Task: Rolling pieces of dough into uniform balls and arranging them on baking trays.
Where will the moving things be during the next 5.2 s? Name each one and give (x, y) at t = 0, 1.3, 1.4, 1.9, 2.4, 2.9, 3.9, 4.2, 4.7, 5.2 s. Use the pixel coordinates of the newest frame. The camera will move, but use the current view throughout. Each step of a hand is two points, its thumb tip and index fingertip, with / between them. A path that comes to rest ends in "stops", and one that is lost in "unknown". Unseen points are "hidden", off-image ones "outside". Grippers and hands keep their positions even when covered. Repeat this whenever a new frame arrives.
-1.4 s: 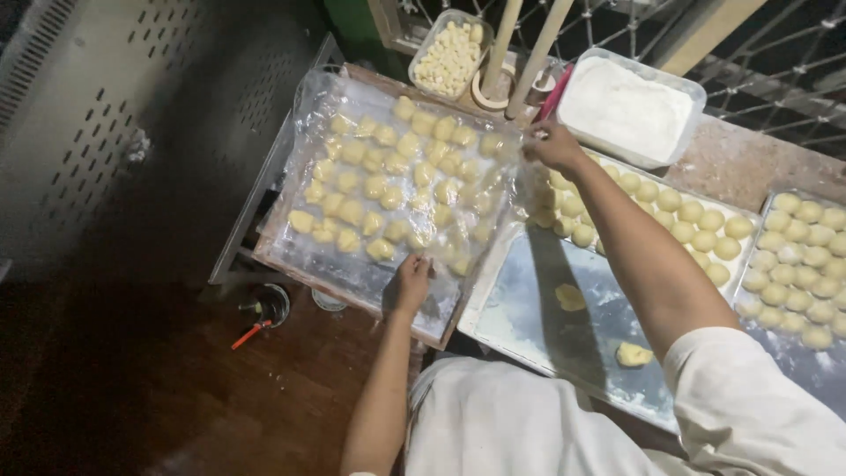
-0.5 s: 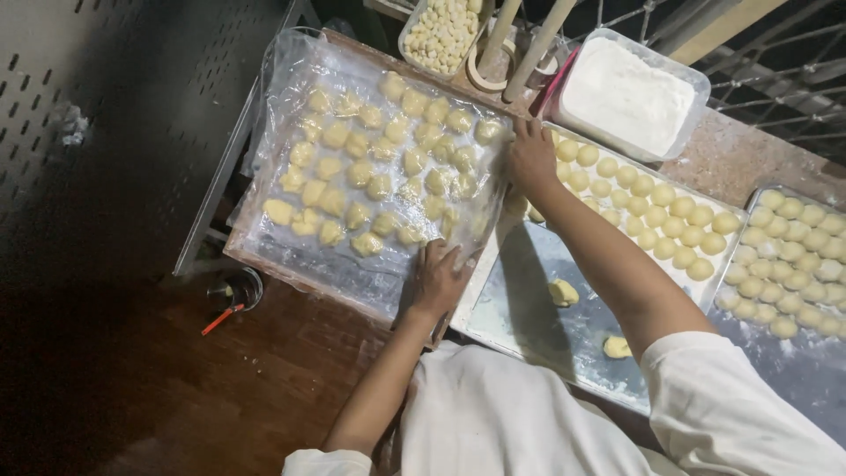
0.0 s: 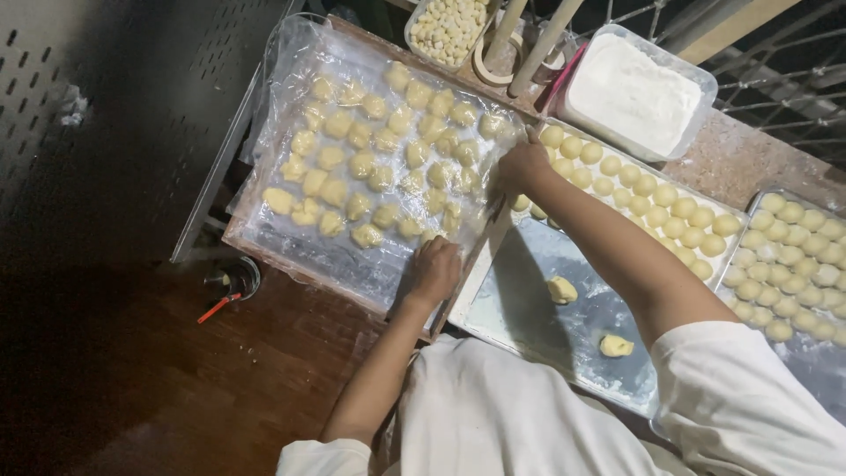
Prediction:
left hand: (458, 255)/(460, 250) (485, 246)/(468, 252) (483, 247)/(469, 252) (548, 283)/(554, 268) (597, 306)/(603, 287) (586, 303)/(587, 276) (577, 287)/(578, 280) (580, 285)/(584, 278) (564, 304)/(577, 289) (578, 292)/(581, 282)
right hand: (502, 182)/(510, 174) (480, 219)/(485, 212) (481, 220)/(487, 213) (612, 269)/(611, 255) (634, 326)/(631, 314) (631, 324)/(635, 321) (638, 325)/(640, 316) (631, 316)/(631, 307) (630, 325)/(639, 317) (621, 317)/(628, 303)

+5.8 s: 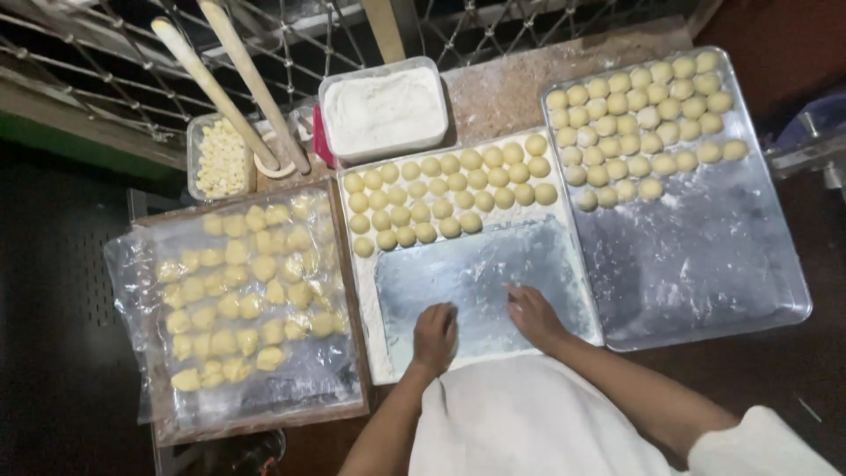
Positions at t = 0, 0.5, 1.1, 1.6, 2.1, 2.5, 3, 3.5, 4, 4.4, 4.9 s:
left hand: (454, 318)/(454, 310) (454, 296)/(452, 289) (470, 316)/(469, 310) (448, 312)/(448, 310) (459, 328)/(458, 323) (453, 300)/(454, 296) (472, 322)/(471, 318) (449, 319)/(449, 318) (446, 301)/(443, 298) (403, 307)/(400, 298) (458, 319)/(446, 308)
right hand: (510, 306)/(505, 290) (502, 297)/(499, 284) (494, 314)/(492, 300) (528, 300)/(526, 284) (521, 319)/(520, 311) (506, 297)/(510, 294) (497, 316)/(493, 301) (532, 310)/(530, 298) (524, 291)/(521, 279) (513, 313)/(515, 312) (532, 304)/(536, 279)

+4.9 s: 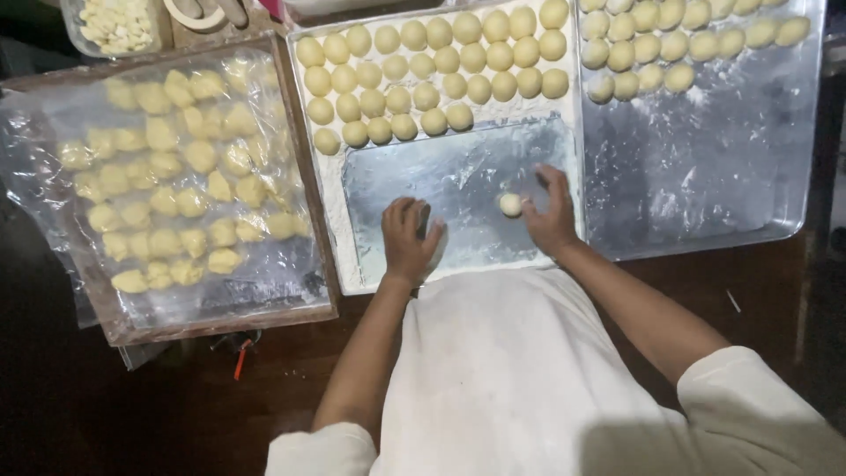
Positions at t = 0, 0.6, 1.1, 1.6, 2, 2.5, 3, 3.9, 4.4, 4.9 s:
yellow dough piece: hidden hidden (419, 239) (433, 207) (447, 197) (465, 150) outside (720, 72) (712, 83) (712, 83)
yellow dough piece: (510, 205) (510, 205) (510, 205) (510, 205) (510, 205) (510, 205) (510, 205) (549, 212) (580, 163) (457, 142)
left hand: (436, 221)/(423, 208) (436, 224)/(433, 229) (409, 225)/(397, 212) (427, 202)/(433, 193) (438, 195)/(443, 187) (479, 153)/(465, 136) outside (720, 81)/(749, 68) (620, 155)/(624, 136) (413, 126)/(408, 97)
right hand: (522, 206)/(531, 179) (541, 209)/(558, 169) (545, 218)/(567, 183) (448, 219)/(442, 197) (460, 209)/(455, 187) (480, 151)/(492, 130) (543, 188)/(549, 159) (582, 201)/(566, 192) (602, 161)/(582, 159) (463, 132)/(443, 129)

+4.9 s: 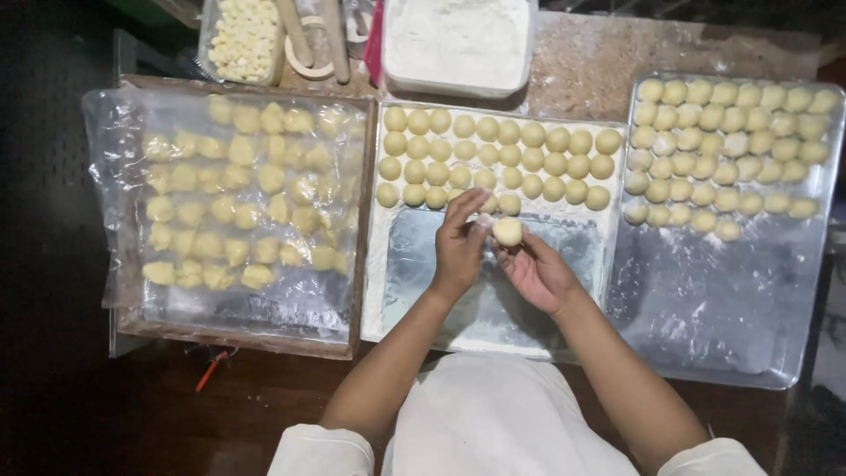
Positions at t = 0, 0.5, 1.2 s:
yellow dough piece: (508, 231) (463, 72) (775, 246)
left hand: (486, 219)/(487, 194) (369, 251)/(374, 234) (408, 294)/(410, 283)
right hand: (521, 229)/(503, 221) (455, 78)/(454, 61) (772, 247)/(795, 244)

